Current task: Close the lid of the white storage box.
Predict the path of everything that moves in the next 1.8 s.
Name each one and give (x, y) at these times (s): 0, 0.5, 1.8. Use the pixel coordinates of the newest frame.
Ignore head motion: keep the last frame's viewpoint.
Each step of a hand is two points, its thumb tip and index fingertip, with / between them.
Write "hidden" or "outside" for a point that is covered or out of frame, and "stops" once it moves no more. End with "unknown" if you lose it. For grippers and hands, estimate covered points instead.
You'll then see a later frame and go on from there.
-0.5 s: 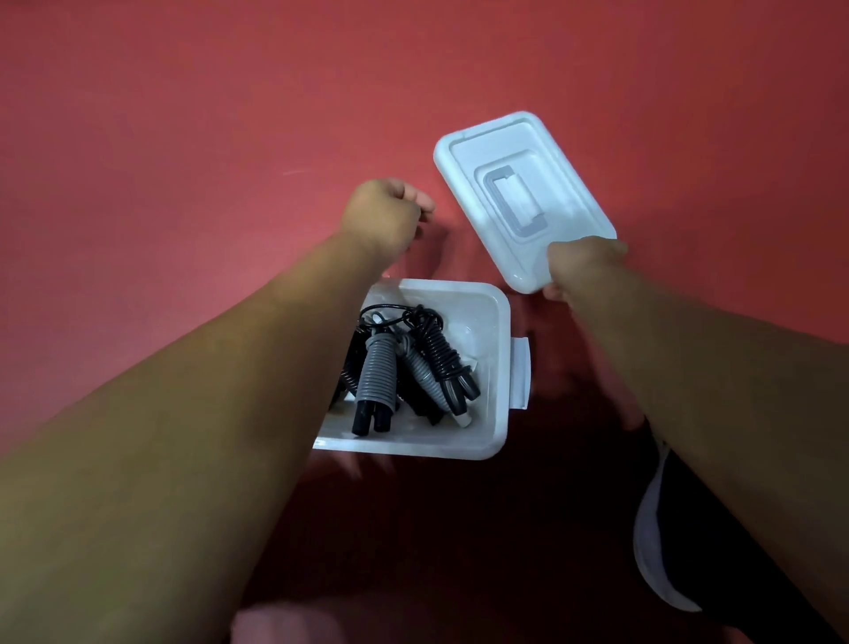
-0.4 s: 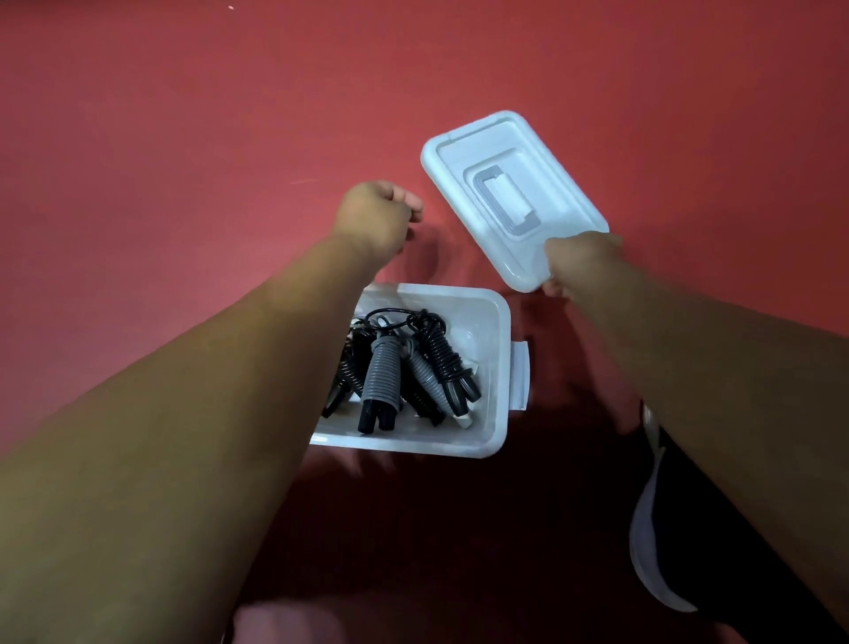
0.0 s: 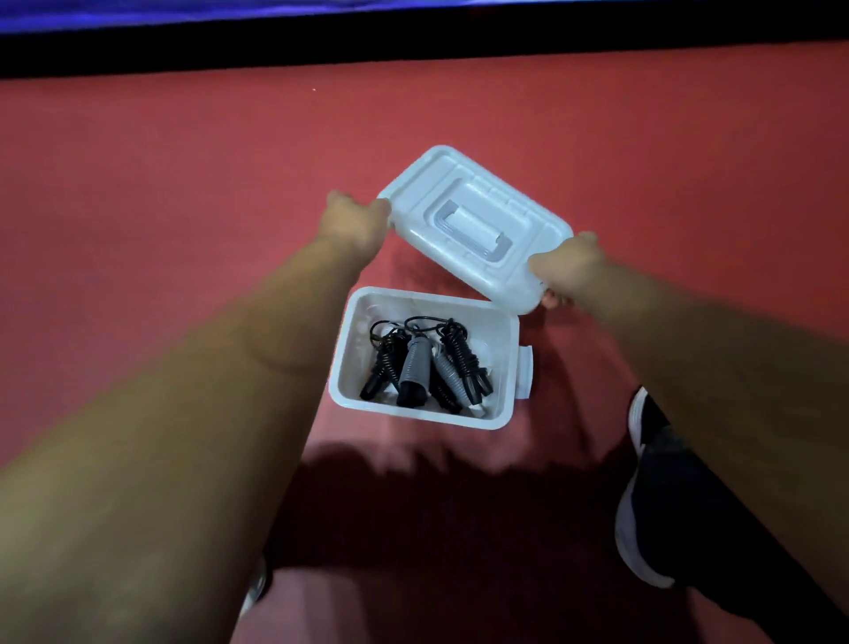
white plastic box lid with handle: (475, 228) (429, 347) (427, 357)
left hand: (383, 199)/(348, 201) (335, 346)/(336, 345) (330, 378)/(339, 369)
right hand: (549, 271)/(573, 257) (515, 365)/(540, 339) (507, 384)/(505, 355)

